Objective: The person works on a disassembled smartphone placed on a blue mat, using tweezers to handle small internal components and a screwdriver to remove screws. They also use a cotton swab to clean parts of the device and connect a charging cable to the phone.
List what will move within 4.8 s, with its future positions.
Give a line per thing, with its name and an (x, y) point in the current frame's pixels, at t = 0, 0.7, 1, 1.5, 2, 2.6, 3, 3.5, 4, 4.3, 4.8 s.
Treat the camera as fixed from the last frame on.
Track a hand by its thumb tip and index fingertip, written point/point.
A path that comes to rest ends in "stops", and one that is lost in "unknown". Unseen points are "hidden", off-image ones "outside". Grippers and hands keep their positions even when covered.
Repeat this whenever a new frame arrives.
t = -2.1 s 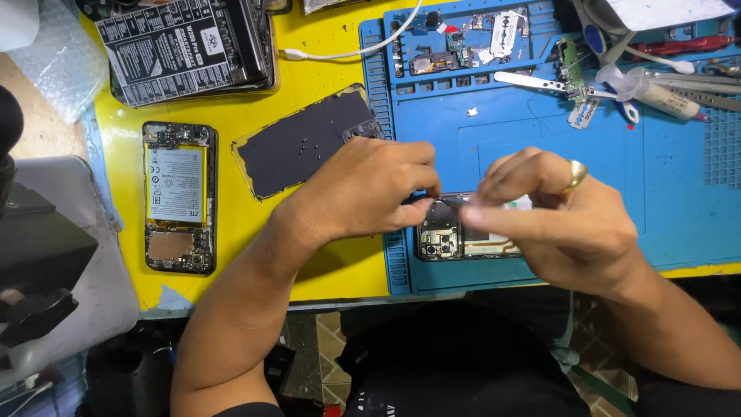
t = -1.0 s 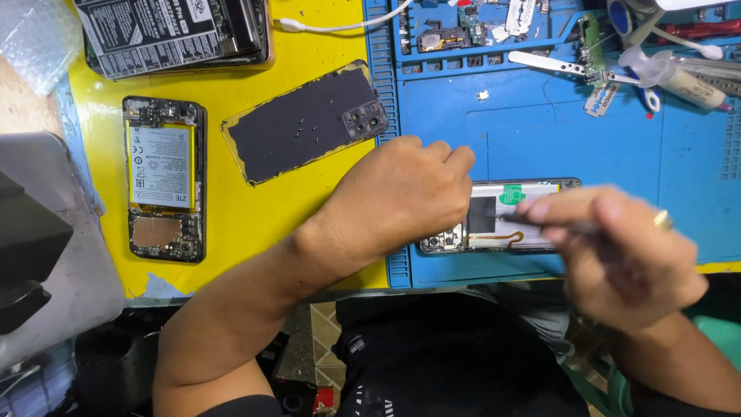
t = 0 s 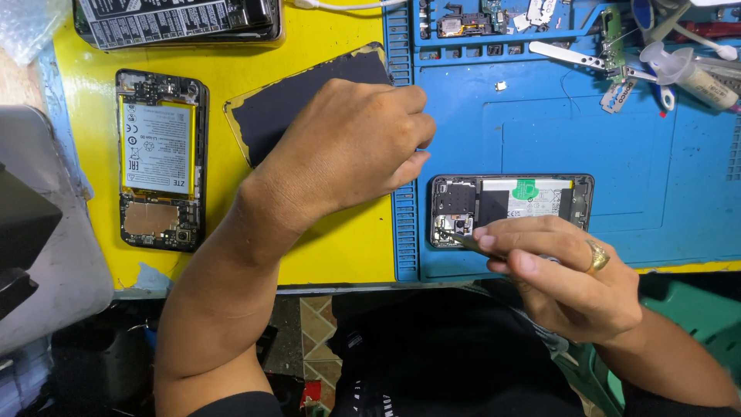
silver precision screwdriver: (472, 243) (510, 262) (531, 272) (493, 274) (479, 265) (488, 268) (484, 257) (477, 256) (492, 279) (479, 283) (477, 273)
left hand: (425, 158)/(407, 148) (430, 240)/(429, 223) (429, 239)/(425, 227) (428, 213)/(423, 209) (421, 196)/(421, 189) (416, 197)/(417, 190) (434, 231)/(422, 223) (438, 226)/(437, 238) (448, 225)/(442, 232) (431, 215)/(417, 211) (426, 186)/(414, 182)
right hand: (506, 263)/(513, 253) (515, 289)/(472, 274) (546, 298)/(481, 293) (480, 295)/(470, 291) (466, 323)/(472, 285) (506, 299)/(493, 298) (484, 300)/(506, 263) (529, 279)/(543, 276) (472, 307)/(496, 295) (476, 321)/(467, 310) (507, 274)/(491, 259)

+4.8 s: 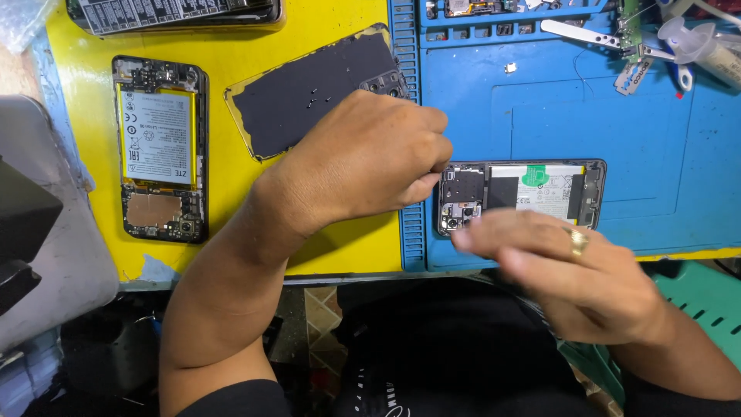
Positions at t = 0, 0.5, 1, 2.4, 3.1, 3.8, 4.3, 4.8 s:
silver precision screwdriver: (487, 262) (484, 251) (511, 260) hidden hidden (632, 92) stops
perforated metal tweezers: (602, 39) (602, 39) (602, 39) (602, 39) (589, 31) outside (610, 39) (557, 166)
left hand: (432, 173)/(419, 169) (431, 174)/(416, 166) (436, 183)/(414, 172) (435, 231)/(429, 223) (462, 190)/(449, 186) (497, 146)/(491, 143) (533, 43)/(542, 31) (583, 167)/(528, 171)
right hand: (518, 263)/(503, 248) (489, 289)/(505, 245) (493, 323)/(488, 285) (566, 253)/(595, 228) (598, 44)/(596, 25) outside (645, 60)/(651, 32) (593, 164)/(560, 143)

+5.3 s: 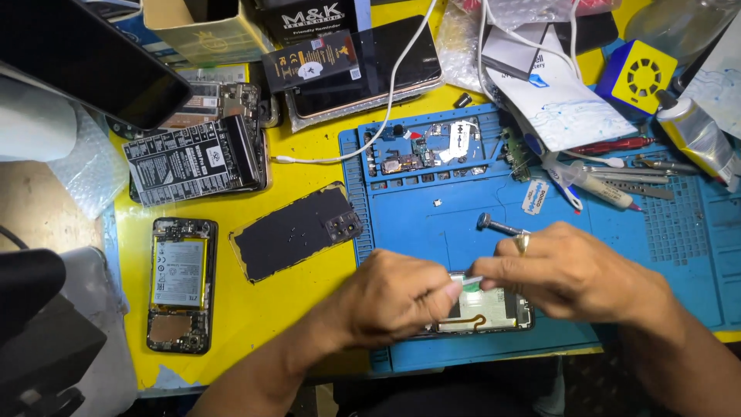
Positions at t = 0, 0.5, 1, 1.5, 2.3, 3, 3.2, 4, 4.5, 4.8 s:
perforated metal tweezers: (468, 281) (458, 267) (456, 291) (481, 258) (458, 259) (469, 295) (464, 279) (457, 288) (452, 289) (448, 296)
left hand: (455, 293)/(427, 310) (462, 274)/(431, 275) (444, 288)/(419, 305) (384, 279)/(383, 296) (440, 255)/(452, 244) (436, 283)/(467, 273) (430, 270)/(457, 257) (430, 277)/(451, 267) (426, 276)/(446, 269) (423, 277)/(441, 279)
right hand: (498, 272)/(471, 266) (479, 276)/(455, 261) (485, 293)/(467, 268) (502, 261)/(475, 263) (466, 251)/(453, 238) (474, 281)/(489, 308) (478, 260)/(483, 297) (466, 273)/(470, 302) (466, 282)/(477, 287) (464, 290)/(478, 297)

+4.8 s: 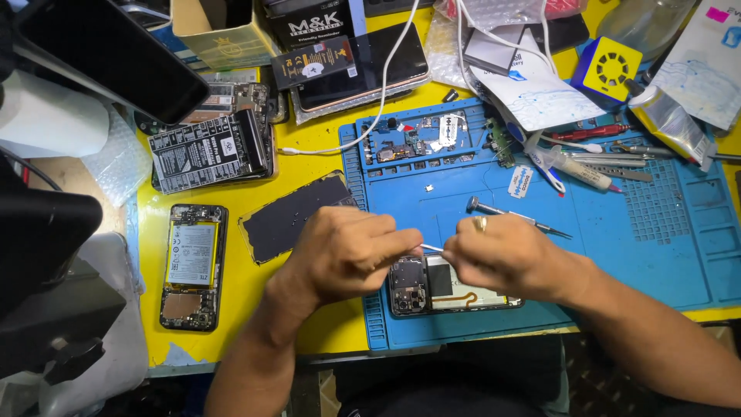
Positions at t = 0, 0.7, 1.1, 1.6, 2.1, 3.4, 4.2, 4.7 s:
silver precision screwdriver: (518, 218) (518, 218) (518, 218) (518, 218) (518, 218) (518, 218) (512, 220) (471, 257)
perforated metal tweezers: (430, 247) (428, 242) (426, 235) (423, 236) (424, 235) (386, 196) (400, 208) (400, 208)
left hand: (409, 237)/(426, 241) (409, 233)/(429, 233) (407, 228)/(428, 224) (407, 230)/(427, 224) (389, 221)/(419, 221) (383, 200)/(386, 179) (389, 249)/(380, 242) (373, 295)/(379, 316)
right hand: (449, 254)/(463, 262) (447, 255)/(459, 257) (444, 245)/(434, 250) (444, 243)/(431, 250) (452, 240)/(455, 271) (590, 294)/(603, 322) (515, 237)/(511, 209) (484, 272)/(490, 227)

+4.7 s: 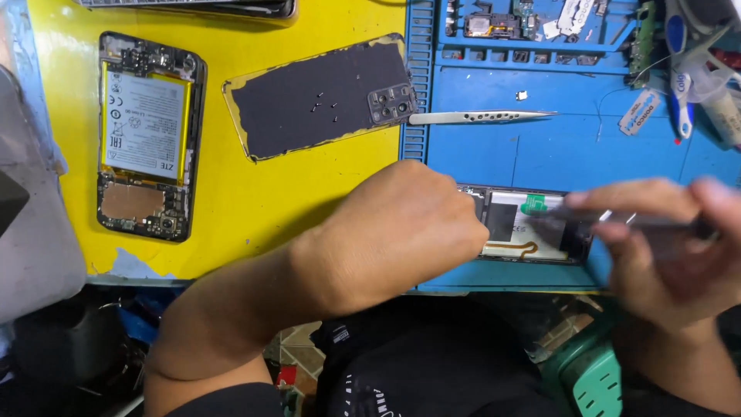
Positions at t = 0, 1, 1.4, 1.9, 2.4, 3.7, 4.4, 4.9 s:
silver precision screwdriver: (625, 219) (708, 162) (627, 120) stops
perforated metal tweezers: (482, 117) (482, 117) (641, 115) (632, 180) (490, 247) (484, 243) (469, 230) (470, 228)
left hand: (420, 231)/(427, 260) (440, 212)/(427, 218) (428, 228)/(421, 248) (442, 241)/(435, 260) (448, 245)/(444, 252) (438, 260)/(419, 235) (418, 215)/(407, 199) (444, 247)/(426, 227)
right hand: (611, 236)/(700, 183) (529, 133)/(535, 117) (647, 128)/(677, 103) (633, 190)/(639, 168) (517, 271)/(494, 255) (515, 263)/(488, 248) (495, 242)/(478, 227) (500, 237)/(476, 228)

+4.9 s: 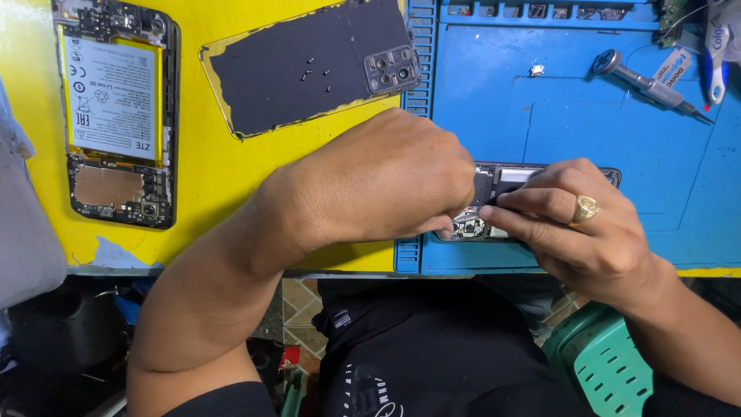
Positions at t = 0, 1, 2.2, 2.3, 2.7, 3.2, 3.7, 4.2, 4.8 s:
silver precision screwdriver: (653, 89) (653, 89) (653, 89) (653, 89) (653, 89) (653, 89) (653, 89) (671, 115) outside
perforated metal tweezers: (479, 207) (640, 54) (527, 160) (528, 161) (513, 159) (663, 50) (717, 55) outside outside
opened smartphone with green battery sticker: (524, 195) (524, 195) (524, 195) (524, 195) (524, 195) (524, 195) (524, 195) (490, 194) (478, 193)
left hand: (449, 229)/(430, 208) (342, 93)/(325, 76) (453, 181)/(438, 178) (453, 179)/(435, 179) (463, 185)/(444, 165) (369, 67)/(367, 62) (548, 204)/(541, 138) (474, 249)/(544, 163) (544, 154)/(545, 146)
right hand: (512, 216)/(485, 208) (644, 61)/(653, 38) (539, 165)/(525, 159) (532, 170)/(526, 162) (542, 146)/(515, 155) (655, 50)/(664, 43) (673, 63)/(679, 51) (638, 138)/(650, 105) (680, 141)/outside

